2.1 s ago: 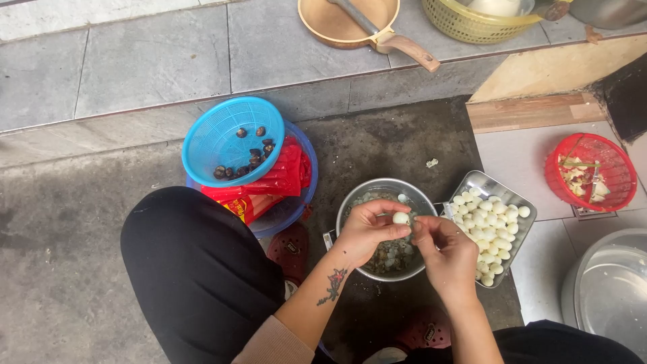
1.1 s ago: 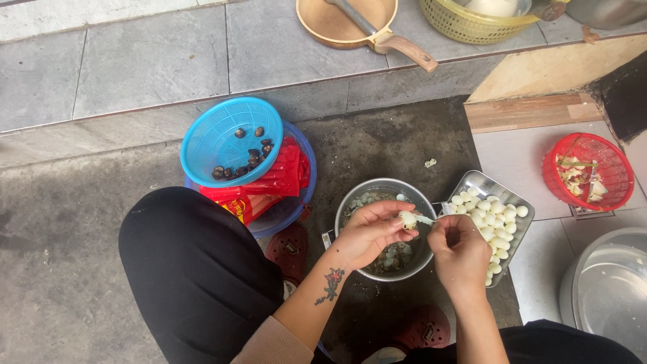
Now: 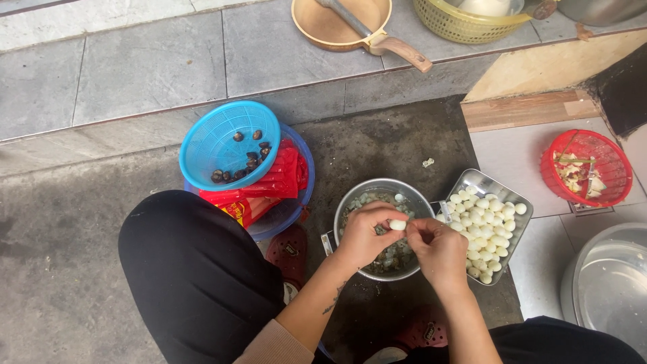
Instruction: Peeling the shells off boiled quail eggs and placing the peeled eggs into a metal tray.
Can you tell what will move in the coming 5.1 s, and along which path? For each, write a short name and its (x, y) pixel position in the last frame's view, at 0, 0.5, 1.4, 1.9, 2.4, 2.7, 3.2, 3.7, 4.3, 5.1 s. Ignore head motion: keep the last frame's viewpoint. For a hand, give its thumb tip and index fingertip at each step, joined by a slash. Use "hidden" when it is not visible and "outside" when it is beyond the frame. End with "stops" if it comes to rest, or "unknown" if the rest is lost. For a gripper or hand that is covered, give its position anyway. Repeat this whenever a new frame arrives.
quail egg: (398, 224) (398, 229) hidden hidden hidden (452, 244) hidden hidden hidden hidden
left hand: (403, 227)/(408, 215) (402, 232)/(410, 222) (408, 223)/(400, 212) (371, 269)/(373, 248) (377, 228)/(379, 216) (378, 271)/(389, 263) (362, 242)/(368, 224) (384, 244)/(381, 241) (403, 235)/(398, 223) (410, 237)/(408, 227)
right hand: (411, 231)/(410, 230) (410, 233)/(409, 234) (389, 240)/(391, 216) (390, 261)/(394, 252) (415, 252)/(413, 247) (448, 240)/(445, 229) (383, 277)/(383, 270) (385, 249)/(386, 245) (402, 245)/(411, 247) (417, 244)/(418, 241)

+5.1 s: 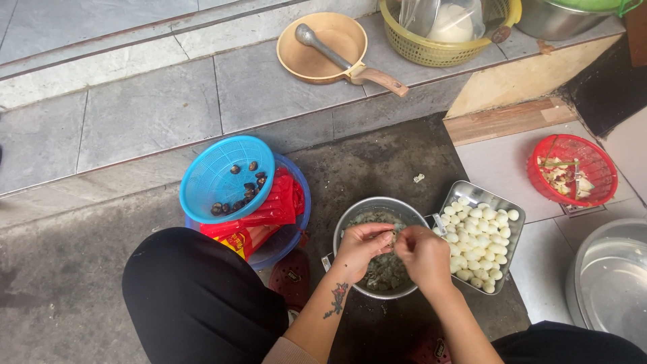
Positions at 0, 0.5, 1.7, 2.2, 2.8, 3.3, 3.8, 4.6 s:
quail egg: (392, 238) (389, 237) (386, 224) (388, 229) (399, 229) stops
left hand: (393, 233)/(391, 226) (387, 230)/(389, 228) (382, 222)/(385, 216) (388, 228)/(389, 222) (391, 230)/(395, 218) (398, 233)/(395, 218) (393, 230)/(398, 219) (393, 229)/(398, 217)
right hand: (401, 241)/(401, 238) (399, 241)/(399, 233) (394, 219)/(396, 216) (401, 237)/(398, 230) (403, 231)/(404, 228) (415, 227)/(413, 230) (409, 234)/(412, 232) (418, 225)/(418, 228)

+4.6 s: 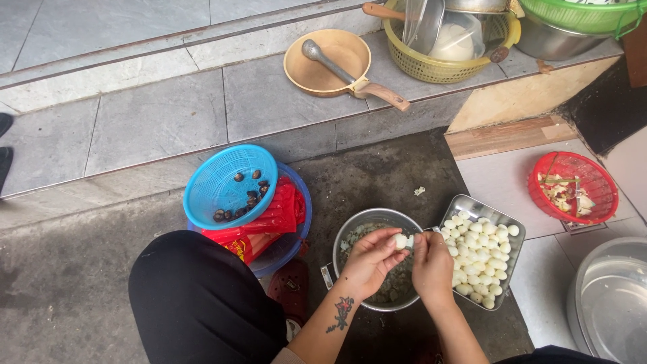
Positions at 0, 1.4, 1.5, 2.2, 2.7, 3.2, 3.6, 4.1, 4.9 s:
quail egg: (400, 242) (389, 237) (393, 239) (389, 231) (400, 234) (380, 238) hidden hidden hidden
left hand: (394, 243)/(399, 231) (394, 249)/(394, 227) (399, 251)/(399, 233) (396, 244)/(399, 227) (402, 247)/(402, 224) (380, 229)/(383, 225) (377, 274)/(372, 259) (375, 285)/(371, 278) (379, 291)/(377, 282)
right hand: (418, 239)/(419, 243) (409, 243)/(406, 243) (407, 246)/(403, 245) (406, 229)/(399, 235) (411, 244)/(414, 237) (400, 252)/(398, 247) (372, 286)/(380, 271) (388, 285)/(386, 278) (390, 295)/(383, 273)

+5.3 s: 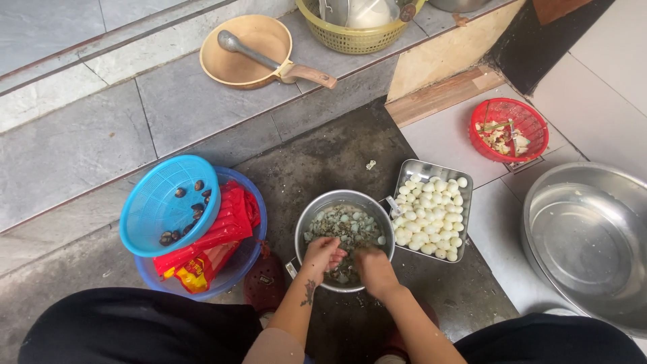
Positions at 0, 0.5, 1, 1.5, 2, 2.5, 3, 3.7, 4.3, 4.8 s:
left hand: (338, 238)/(338, 242) (360, 231)/(355, 228) (353, 224)/(350, 225) (348, 228)/(350, 226) (342, 224)/(345, 219) (353, 230)/(348, 219) (346, 221)/(352, 216) (345, 227)/(350, 217) (338, 226)/(346, 215) (344, 230)/(343, 218)
right hand: (358, 264)/(357, 263) (356, 246)/(358, 234) (349, 251)/(356, 231) (353, 248)/(347, 224) (351, 244)/(353, 215) (363, 229)/(368, 227) (371, 231)/(366, 226) (364, 226)/(365, 224) (371, 222)/(372, 225) (362, 232)/(362, 228)

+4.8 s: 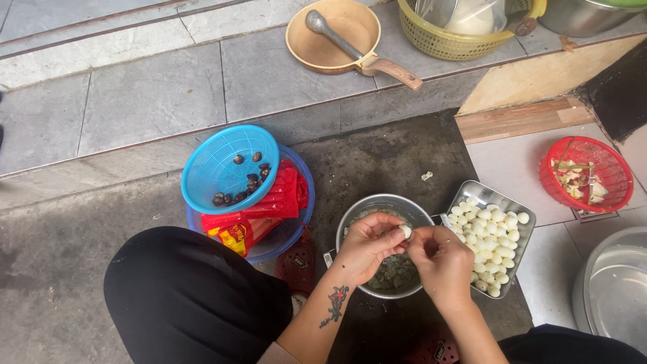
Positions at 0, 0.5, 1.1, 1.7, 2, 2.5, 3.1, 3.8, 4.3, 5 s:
left hand: (399, 236)/(399, 224) (394, 234)/(401, 221) (399, 239)/(402, 220) (408, 243)/(410, 224) (393, 228)/(402, 215) (399, 240)/(401, 218) (400, 238)/(406, 219) (405, 249)/(409, 228) (406, 247)/(407, 222) (394, 228)/(394, 216)

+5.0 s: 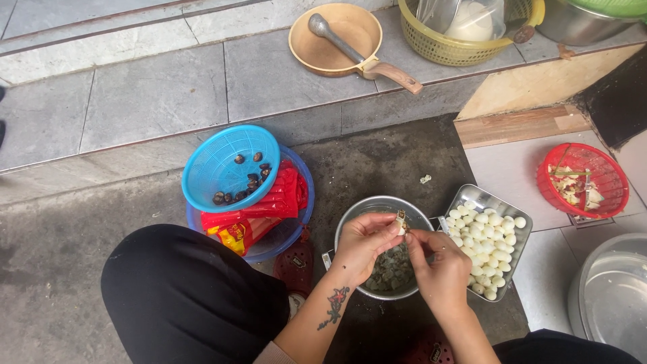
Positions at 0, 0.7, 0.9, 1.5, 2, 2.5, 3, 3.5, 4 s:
quail egg: (400, 226) (401, 229) (403, 230) (400, 227) (403, 227) (401, 232) (396, 236) (439, 239) (461, 200)
left hand: (394, 228)/(395, 217) (397, 231)/(395, 222) (400, 235)/(398, 226) (393, 232)/(391, 220) (400, 234)/(395, 224) (394, 231)/(395, 222) (384, 237)/(394, 224) (444, 241)/(442, 229) (370, 265)/(362, 252)
right hand: (411, 240)/(413, 235) (411, 239)/(414, 233) (413, 240)/(416, 234) (412, 240)/(414, 232) (414, 239)/(418, 237) (414, 235)/(415, 231) (423, 247)/(429, 229) (404, 304)/(402, 306) (384, 270)/(397, 258)

